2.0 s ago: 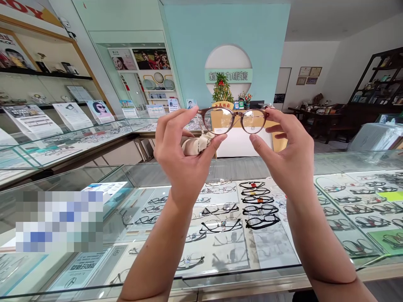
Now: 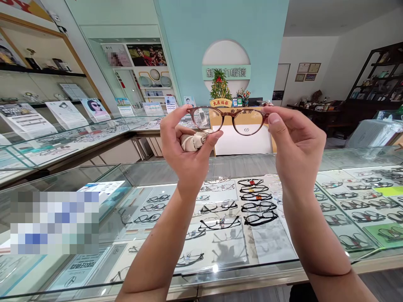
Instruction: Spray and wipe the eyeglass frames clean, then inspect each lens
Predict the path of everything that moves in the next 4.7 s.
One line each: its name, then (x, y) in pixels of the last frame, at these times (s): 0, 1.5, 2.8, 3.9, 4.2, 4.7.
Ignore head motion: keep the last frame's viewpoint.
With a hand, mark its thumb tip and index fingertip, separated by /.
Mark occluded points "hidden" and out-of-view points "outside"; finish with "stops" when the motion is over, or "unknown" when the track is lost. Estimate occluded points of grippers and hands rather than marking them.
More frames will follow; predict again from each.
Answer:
brown round-framed eyeglasses: (228, 119) (228, 118) (227, 120) (211, 184) (213, 189) (213, 194)
beige cleaning cloth: (194, 141) (197, 138) (217, 160) hidden hidden hidden
left hand: (220, 135)/(188, 110) (224, 134)/(190, 106) (222, 120)/(232, 135) (207, 182)/(198, 186) (208, 194)/(205, 193) (208, 191)/(208, 191)
right hand: (275, 118)/(263, 111) (269, 119)/(260, 111) (237, 140)/(229, 138) (221, 191)/(221, 193) (224, 195)/(223, 198) (223, 196)/(222, 200)

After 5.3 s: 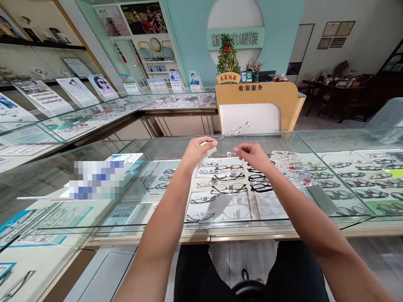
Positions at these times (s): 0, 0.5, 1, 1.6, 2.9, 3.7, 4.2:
beige cleaning cloth: (210, 151) (223, 158) (225, 158) (225, 156) (227, 157) (222, 152) hidden
thin clear-rimmed eyeglasses: (230, 133) (245, 135) (245, 135) (237, 140) (239, 139) (232, 136) (243, 138)
left hand: (219, 143)/(216, 145) (236, 147)/(232, 149) (234, 145)/(235, 150) (241, 157)/(237, 148) (242, 157)/(237, 149) (237, 150)/(230, 142) (237, 151)/(228, 139)
right hand: (233, 148)/(236, 155) (247, 135)/(248, 139) (245, 136)/(247, 141) (238, 144)/(240, 149) (247, 145)/(251, 127) (245, 149)/(239, 141) (239, 143)/(234, 147)

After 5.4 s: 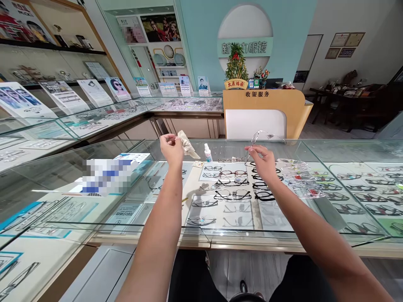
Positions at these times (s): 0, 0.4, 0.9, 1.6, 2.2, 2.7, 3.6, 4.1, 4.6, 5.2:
beige cleaning cloth: (186, 145) (186, 150) (184, 148) (186, 162) (178, 172) stops
thin clear-rimmed eyeglasses: (253, 144) (252, 145) (253, 144) (251, 144) (252, 144) (257, 142) (239, 152) (248, 144) (253, 143) (252, 143)
small white spray bottle: (208, 153) (208, 153) (208, 153) (208, 153) (208, 153) (208, 146) (224, 151) (232, 157) (197, 146) (201, 152)
left hand: (178, 139)/(175, 137) (176, 141)/(180, 139) (171, 132)/(175, 130) (158, 137)/(162, 136) (205, 153)/(200, 141) (212, 144)/(213, 146) (230, 146)/(228, 156) (239, 156)/(233, 162) (202, 150)/(200, 146) (201, 156)/(196, 148)
right hand: (250, 148)/(244, 152) (250, 149)/(244, 152) (249, 149)/(243, 152) (247, 150)/(242, 154) (249, 149)/(243, 153) (252, 147)/(245, 151) (238, 157)/(233, 164) (247, 149)/(241, 152) (251, 146)/(247, 149) (250, 147)/(246, 150)

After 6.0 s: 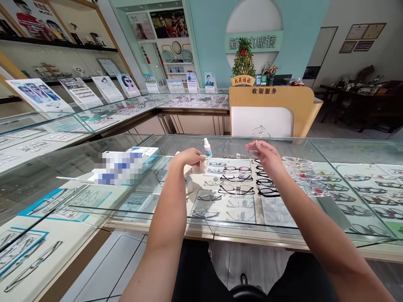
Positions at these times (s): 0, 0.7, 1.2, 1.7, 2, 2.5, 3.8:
beige cleaning cloth: (194, 166) (253, 150) (274, 153) (267, 156) (261, 154) (264, 155) (260, 152)
thin clear-rimmed eyeglasses: (258, 139) (253, 139) (254, 139) (253, 137) (251, 137) stops
left hand: (204, 161)/(199, 158) (228, 144)/(224, 146) (252, 152)/(240, 153) (255, 155)/(251, 157) (254, 155)/(250, 150) (248, 148)/(245, 160) (245, 146)/(247, 152)

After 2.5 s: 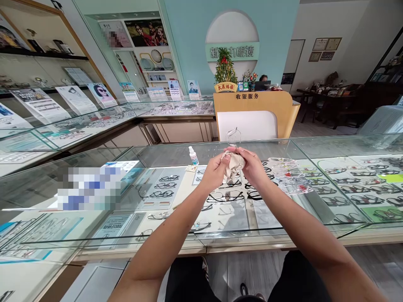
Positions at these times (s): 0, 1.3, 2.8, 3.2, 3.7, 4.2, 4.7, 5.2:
beige cleaning cloth: (234, 164) (228, 161) (225, 158) (225, 160) (225, 159) (228, 159) (225, 160) (221, 163)
thin clear-rimmed eyeglasses: (233, 143) (232, 144) (227, 153) (224, 156) (225, 157) (230, 159) (228, 160) (224, 162)
left hand: (232, 154)/(231, 165) (228, 152)/(232, 158) (224, 151)/(217, 152) (228, 154)/(223, 154) (232, 157)/(227, 157) (231, 160)/(229, 154) (222, 148)/(222, 156) (222, 149)/(221, 156)
right hand: (237, 149)/(228, 150) (233, 150)/(227, 152) (226, 160)/(223, 165) (227, 161)/(226, 168) (227, 164)/(228, 171) (233, 160)/(234, 167) (229, 160)/(231, 169) (224, 164)/(224, 175)

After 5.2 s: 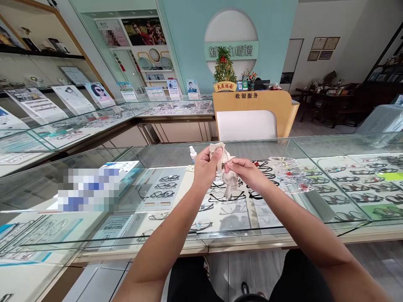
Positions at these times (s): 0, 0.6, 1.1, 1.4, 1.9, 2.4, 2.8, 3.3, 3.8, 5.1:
beige cleaning cloth: (224, 163) (160, 150) (163, 161) (165, 165) stops
thin clear-rimmed eyeglasses: (227, 161) (236, 145) (240, 145) (239, 150) (237, 151) (237, 92) (226, 88) (230, 91) (232, 89) (239, 88)
left hand: (225, 149)/(223, 156) (153, 137)/(150, 140) (169, 151)/(159, 154) (200, 145)/(181, 130) (242, 155)/(228, 137) (229, 103)/(200, 71) (223, 103)/(196, 78) (228, 104)/(203, 84) (223, 104)/(204, 83) (223, 105)/(207, 88)
right hand: (227, 163)/(227, 174) (242, 149)/(240, 161) (244, 147)/(243, 157) (245, 149)/(245, 159) (245, 146)/(249, 159) (251, 114)/(274, 70) (245, 112)/(261, 86) (248, 109)/(262, 93) (252, 104)/(262, 93) (254, 103)/(269, 76)

